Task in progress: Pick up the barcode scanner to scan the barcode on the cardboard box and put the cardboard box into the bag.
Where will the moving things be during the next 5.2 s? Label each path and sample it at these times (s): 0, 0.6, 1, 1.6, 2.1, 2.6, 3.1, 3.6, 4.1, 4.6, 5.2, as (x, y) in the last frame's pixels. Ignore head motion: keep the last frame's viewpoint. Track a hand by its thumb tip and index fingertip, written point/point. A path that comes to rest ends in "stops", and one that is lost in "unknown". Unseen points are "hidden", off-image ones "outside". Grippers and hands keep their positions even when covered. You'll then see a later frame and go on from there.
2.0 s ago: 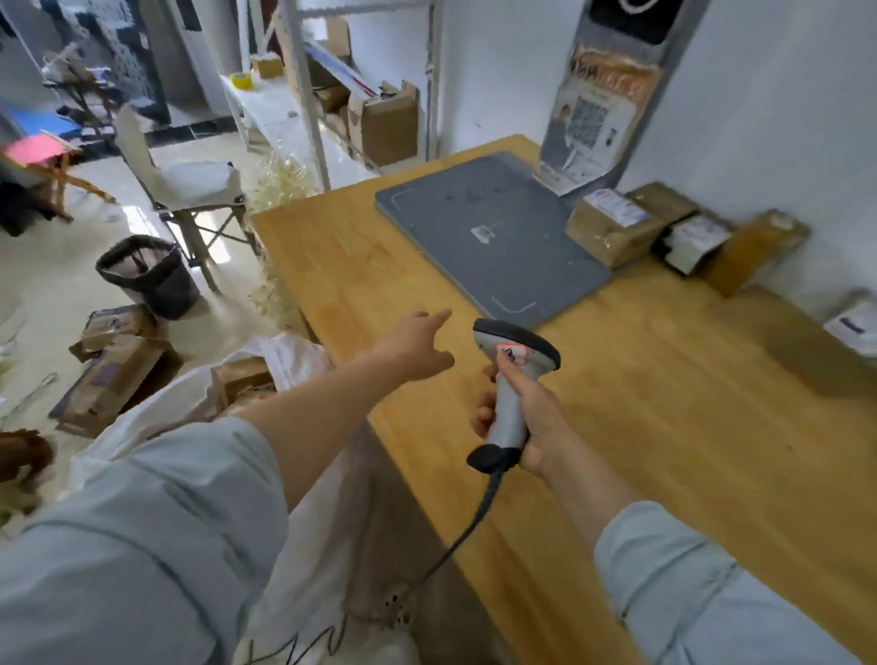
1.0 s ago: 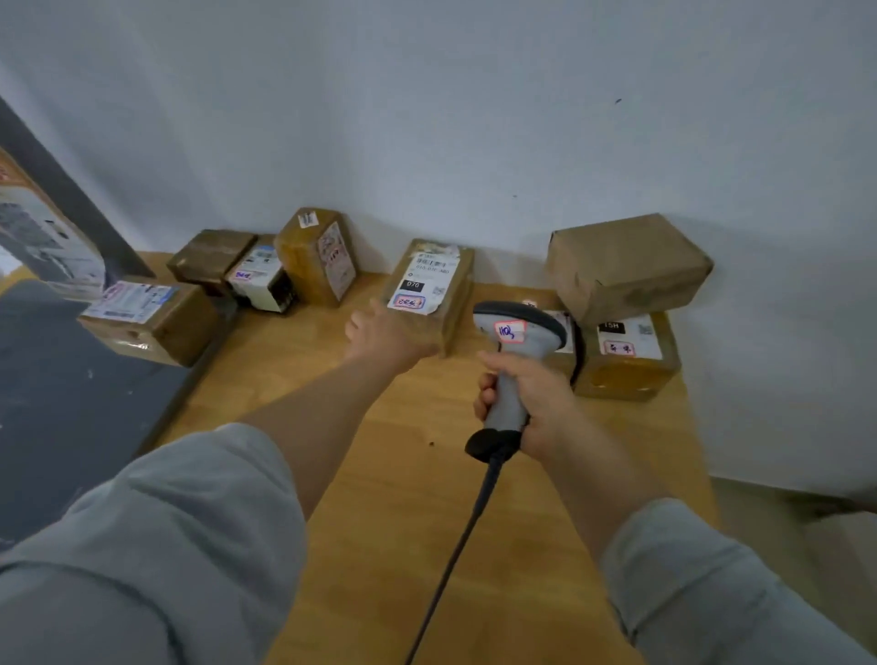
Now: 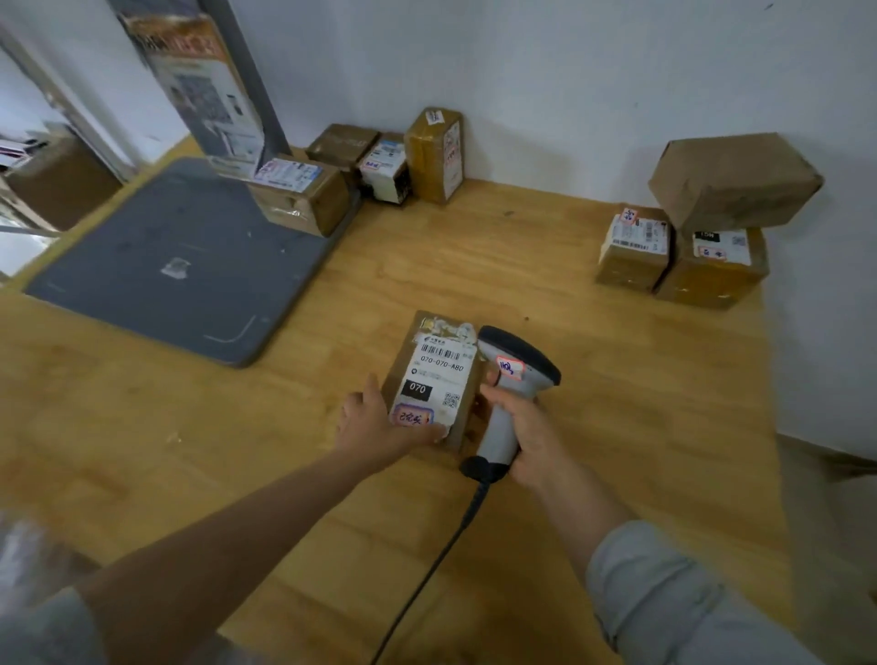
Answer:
gray corded barcode scanner: (507, 398) (402, 417) (304, 442) (235, 452) (199, 457) (182, 457) (88, 495) outside outside (1, 522) outside
taped cardboard box with 070 label: (436, 380) (323, 371) (225, 355) (183, 365) (147, 374) (125, 383) outside outside outside outside outside
large white woven bag: (34, 569) (34, 569) (34, 569) (34, 569) (34, 569) (34, 569) (34, 569) (34, 569) outside outside outside
left hand: (439, 419)/(366, 375) (284, 427)/(267, 391) (191, 413)/(180, 385) (153, 424)/(138, 392) (120, 432)/(104, 403) (103, 439)/(86, 407) outside outside outside outside outside
right hand: (470, 392)/(479, 388) (355, 414)/(375, 406) (257, 435)/(277, 461) (184, 448)/(203, 473) (144, 458)/(166, 480) (124, 461)/(150, 475) (30, 528)/(54, 527) outside outside outside/(12, 534) outside

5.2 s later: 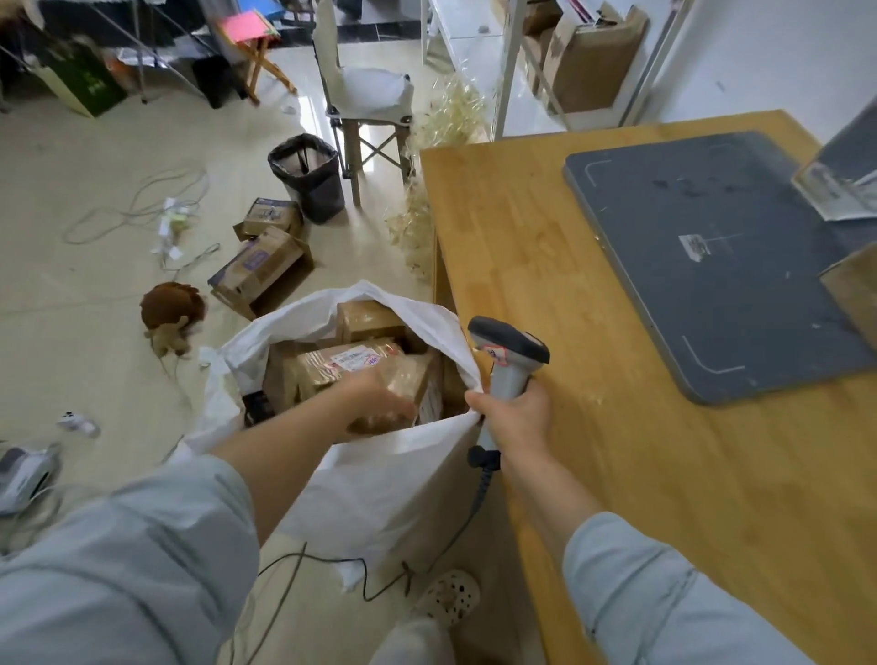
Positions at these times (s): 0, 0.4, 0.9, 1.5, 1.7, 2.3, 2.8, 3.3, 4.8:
gray corded barcode scanner: (506, 378) (500, 389) (588, 406) outside outside outside outside outside outside
small cardboard box with white and blue label: (855, 291) (855, 291) (855, 291) (855, 291) (855, 291) (855, 283) (812, 468) (776, 524) (802, 343)
large white woven bag: (359, 432) (351, 438) (344, 446) stops
left hand: (418, 409)/(382, 384) (394, 374)/(378, 388) (489, 332)/(482, 305) outside outside outside outside outside/(855, 520) (864, 456)/(836, 383)
right hand: (467, 391)/(495, 384) (461, 391)/(486, 389) (552, 402)/(565, 405) outside outside outside outside outside outside

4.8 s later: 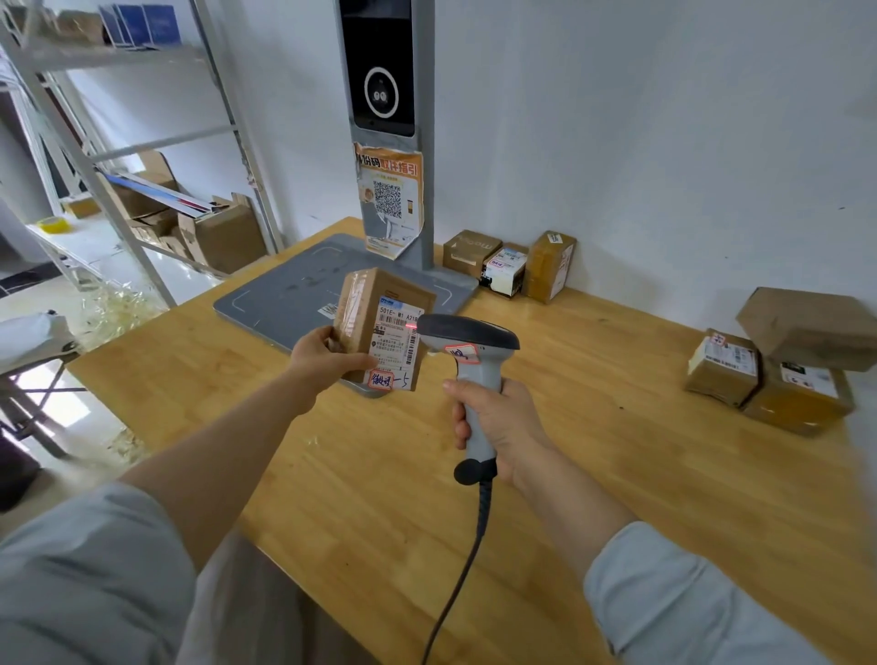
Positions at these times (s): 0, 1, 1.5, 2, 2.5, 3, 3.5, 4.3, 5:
gray corded barcode scanner: (476, 380) (427, 384) (223, 489) (136, 533) (139, 528) (313, 405) (529, 274) (537, 282) (589, 336)
small cardboard box with white and blue label: (382, 329) (316, 329) outside outside outside hidden hidden hidden hidden
brown printed cardboard box with 15H label: (471, 252) (471, 252) (471, 252) (471, 252) (471, 252) (471, 252) (471, 252) (471, 250) (532, 304)
small box with black and white sides: (506, 269) (506, 269) (506, 269) (506, 269) (506, 269) (506, 269) (506, 269) (506, 269) (572, 336)
tall yellow-taped cardboard box: (550, 266) (550, 266) (550, 266) (550, 266) (550, 266) (550, 266) (550, 266) (550, 266) (639, 314)
left hand: (373, 365)/(354, 340) (305, 363)/(280, 344) outside outside outside (236, 416)/(222, 382) (439, 293)/(441, 277) (493, 250)/(471, 230) (545, 309)/(537, 283)
right hand: (441, 384)/(451, 394) (388, 388)/(402, 397) (188, 528)/(199, 519) (107, 574)/(120, 556) (111, 564)/(124, 552) (285, 409)/(292, 424) (506, 268)/(507, 273) (521, 282)/(522, 284) (569, 336)/(571, 339)

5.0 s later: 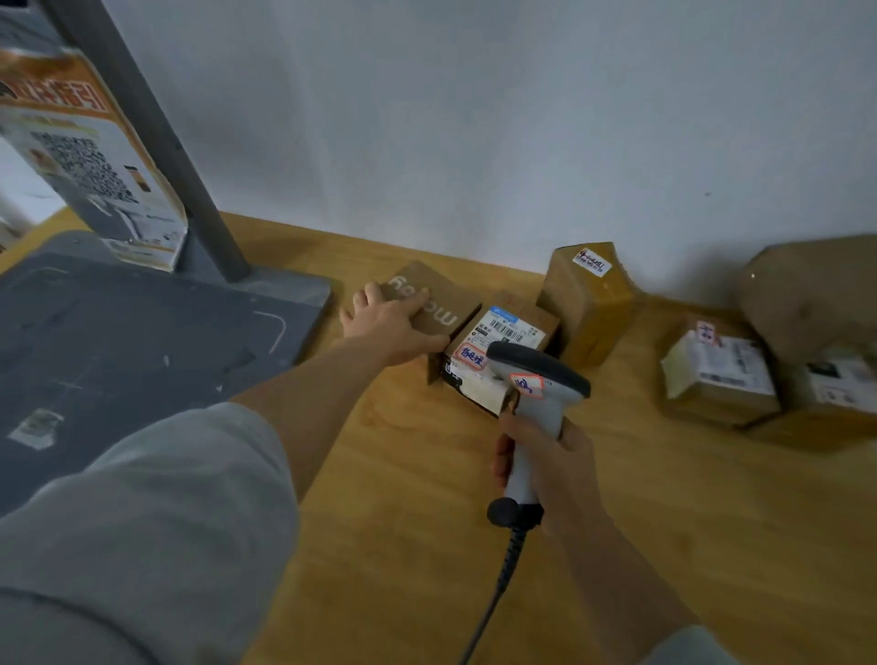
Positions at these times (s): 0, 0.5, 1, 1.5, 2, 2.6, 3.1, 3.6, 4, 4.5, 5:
gray corded barcode scanner: (534, 418) outside outside outside outside outside hidden hidden hidden hidden hidden
brown printed cardboard box with 15H label: (425, 313) (458, 614) outside outside outside outside outside outside outside outside hidden
small box with black and white sides: (496, 351) (596, 450) (596, 450) (596, 450) (596, 450) (596, 450) (596, 450) (596, 450) (596, 450) (596, 450) hidden
tall yellow-taped cardboard box: (589, 302) (620, 338) (620, 338) (620, 338) (620, 338) (620, 338) (620, 338) (620, 338) (620, 338) (620, 338) hidden
left hand: (446, 339)/(425, 286) outside/(466, 594) outside outside outside outside outside outside outside unknown
right hand: (499, 422)/(504, 427) outside outside outside outside outside unknown

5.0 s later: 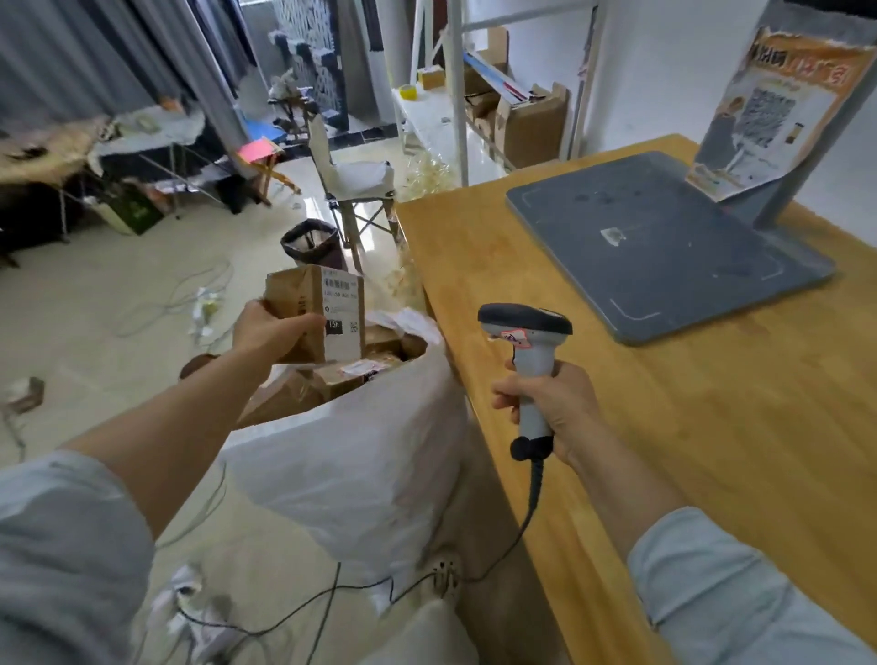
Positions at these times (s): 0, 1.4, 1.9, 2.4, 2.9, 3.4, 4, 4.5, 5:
gray corded barcode scanner: (530, 367) (376, 288) (372, 286) (333, 223) (358, 285) (360, 251) (413, 261) (411, 259) (440, 268)
taped cardboard box with 070 label: hidden (403, 402) (403, 402) (287, 362) (287, 369) (301, 359) (383, 342) (367, 347) (361, 347)
small cardboard box with white and blue label: hidden (273, 396) (273, 396) (190, 362) (179, 387) (201, 377) (265, 367) (260, 359) (271, 376)
brown printed cardboard box with 15H label: (317, 315) (373, 360) (373, 360) (265, 312) (271, 328) (283, 321) (360, 310) (350, 310) (349, 316)
large white woven bag: (356, 439) (345, 402) (336, 407) (259, 368) (262, 382) (264, 385) (337, 370) (318, 375) (401, 337)
left hand: (325, 317)/(295, 306) (244, 377)/(232, 388) (258, 364)/(242, 374) (171, 326)/(149, 337) (177, 416)/(136, 423) (158, 340)/(163, 360) (222, 333)/(226, 348) (206, 337)/(210, 348) (291, 301)/(262, 278)
right hand: (493, 385)/(505, 373) (387, 299)/(391, 274) (379, 307)/(381, 295) (329, 247)/(334, 229) (353, 304)/(365, 290) (348, 276)/(363, 265) (405, 281)/(417, 274) (405, 281)/(421, 271) (420, 276)/(436, 280)

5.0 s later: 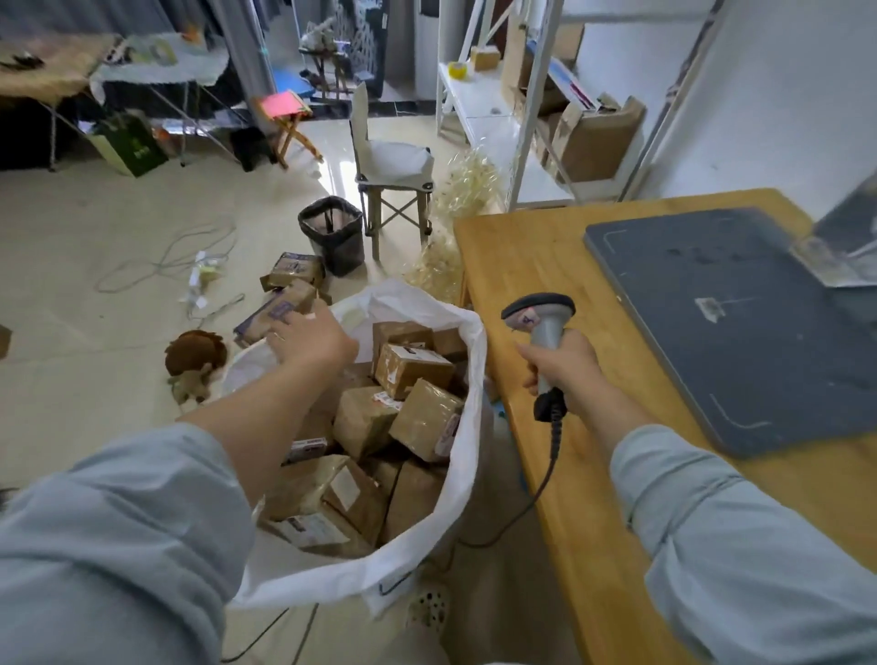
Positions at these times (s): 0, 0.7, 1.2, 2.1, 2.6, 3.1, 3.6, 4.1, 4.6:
gray corded barcode scanner: (545, 340) outside outside outside outside outside outside (837, 658) (702, 570)
small box with black and white sides: hidden outside outside outside outside outside (821, 445) (410, 371) (394, 486)
left hand: (346, 343)/(312, 304) outside outside outside outside (851, 526)/(823, 462) (813, 511)/(767, 438) (444, 387)/(396, 390) (431, 427)/(379, 419)
right hand: (519, 346)/(535, 352) outside outside outside outside outside outside (764, 639)/(774, 647) (649, 559)/(656, 561)

